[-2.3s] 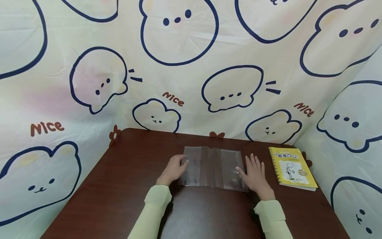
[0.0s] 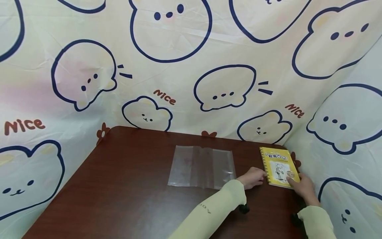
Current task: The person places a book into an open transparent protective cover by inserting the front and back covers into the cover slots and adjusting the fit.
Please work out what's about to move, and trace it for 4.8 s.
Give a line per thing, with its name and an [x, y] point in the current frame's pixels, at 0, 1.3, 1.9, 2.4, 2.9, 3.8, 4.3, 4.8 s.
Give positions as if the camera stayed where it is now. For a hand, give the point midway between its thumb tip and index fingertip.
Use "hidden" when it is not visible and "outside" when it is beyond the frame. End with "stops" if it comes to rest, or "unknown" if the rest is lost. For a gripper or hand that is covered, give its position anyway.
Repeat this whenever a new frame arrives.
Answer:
yellow paperback book: [280, 167] [278, 168] [281, 163] [273, 157] [260, 154] [245, 153] [231, 158] [222, 162]
left hand: [263, 173] [263, 177] [263, 170] [254, 162] [241, 160] [226, 161] [214, 167] [206, 175]
right hand: [289, 176] [285, 176] [286, 173] [278, 164] [266, 159] [250, 158] [237, 162] [227, 167]

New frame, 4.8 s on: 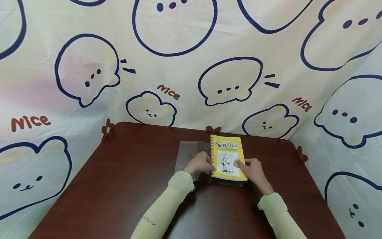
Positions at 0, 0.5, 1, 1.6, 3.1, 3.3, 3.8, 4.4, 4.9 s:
yellow paperback book: [228, 157] [226, 160] [225, 162] [225, 163] [225, 162] [225, 161] [223, 161] [221, 161] [218, 160]
left hand: [211, 170] [208, 174] [208, 174] [205, 174] [200, 161] [193, 159] [191, 161] [191, 164] unknown
right hand: [233, 162] [231, 165] [231, 167] [232, 168] [235, 162] [234, 159] [226, 147] [206, 146] [194, 148]

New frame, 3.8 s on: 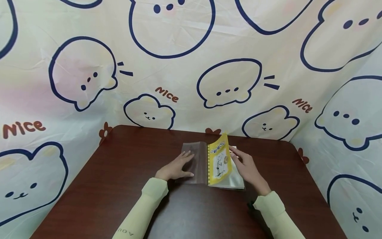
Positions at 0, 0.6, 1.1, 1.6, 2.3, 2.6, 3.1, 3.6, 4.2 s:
transparent plastic book cover: [200, 165] [200, 165] [200, 165] [200, 165] [195, 162] [193, 161] [192, 162] [190, 161] hidden
right hand: [226, 150] [205, 150] [193, 152] [195, 156] [196, 163] stops

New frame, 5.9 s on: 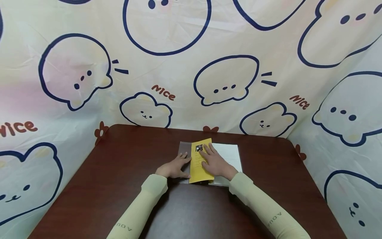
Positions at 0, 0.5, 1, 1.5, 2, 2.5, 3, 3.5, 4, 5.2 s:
yellow paperback book: [214, 163] [212, 163] [211, 164] [210, 163] [207, 163] stops
transparent plastic book cover: [185, 161] [183, 158] [182, 158] [182, 155] hidden hidden hidden hidden hidden [222, 176]
right hand: [196, 155] [194, 155] [192, 156] [198, 156] [194, 155] [195, 159] [192, 159] [209, 149] [231, 157] [231, 153]

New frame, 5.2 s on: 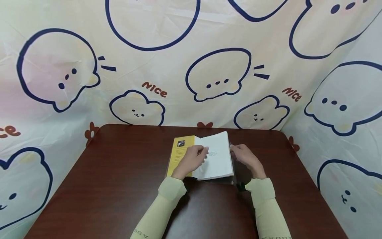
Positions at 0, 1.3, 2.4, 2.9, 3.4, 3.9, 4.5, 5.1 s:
yellow paperback book: [201, 157] [191, 157] stops
left hand: [205, 151] [201, 148] [198, 149] [194, 149] [186, 148] [173, 147] [161, 156] [161, 156]
right hand: [226, 148] [202, 141] [200, 141] [201, 141] [206, 143] stops

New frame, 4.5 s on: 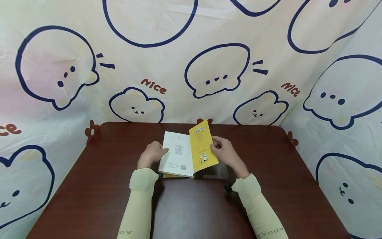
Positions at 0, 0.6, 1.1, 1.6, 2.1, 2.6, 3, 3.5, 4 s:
yellow paperback book: [190, 153] [190, 154] [190, 154] [188, 154] [189, 155] [188, 155] [185, 156] [183, 155] [180, 156]
transparent plastic book cover: [214, 169] [214, 169] [214, 169] [214, 169] [214, 169] [214, 169] [214, 169] [214, 169] [212, 160]
left hand: [161, 153] [161, 153] [166, 148] [201, 143] [205, 142] [204, 146] [200, 148] [199, 153] [196, 153]
right hand: [205, 140] [205, 141] [204, 142] [201, 143] [202, 143] [201, 148] [208, 149] [205, 151] [200, 159]

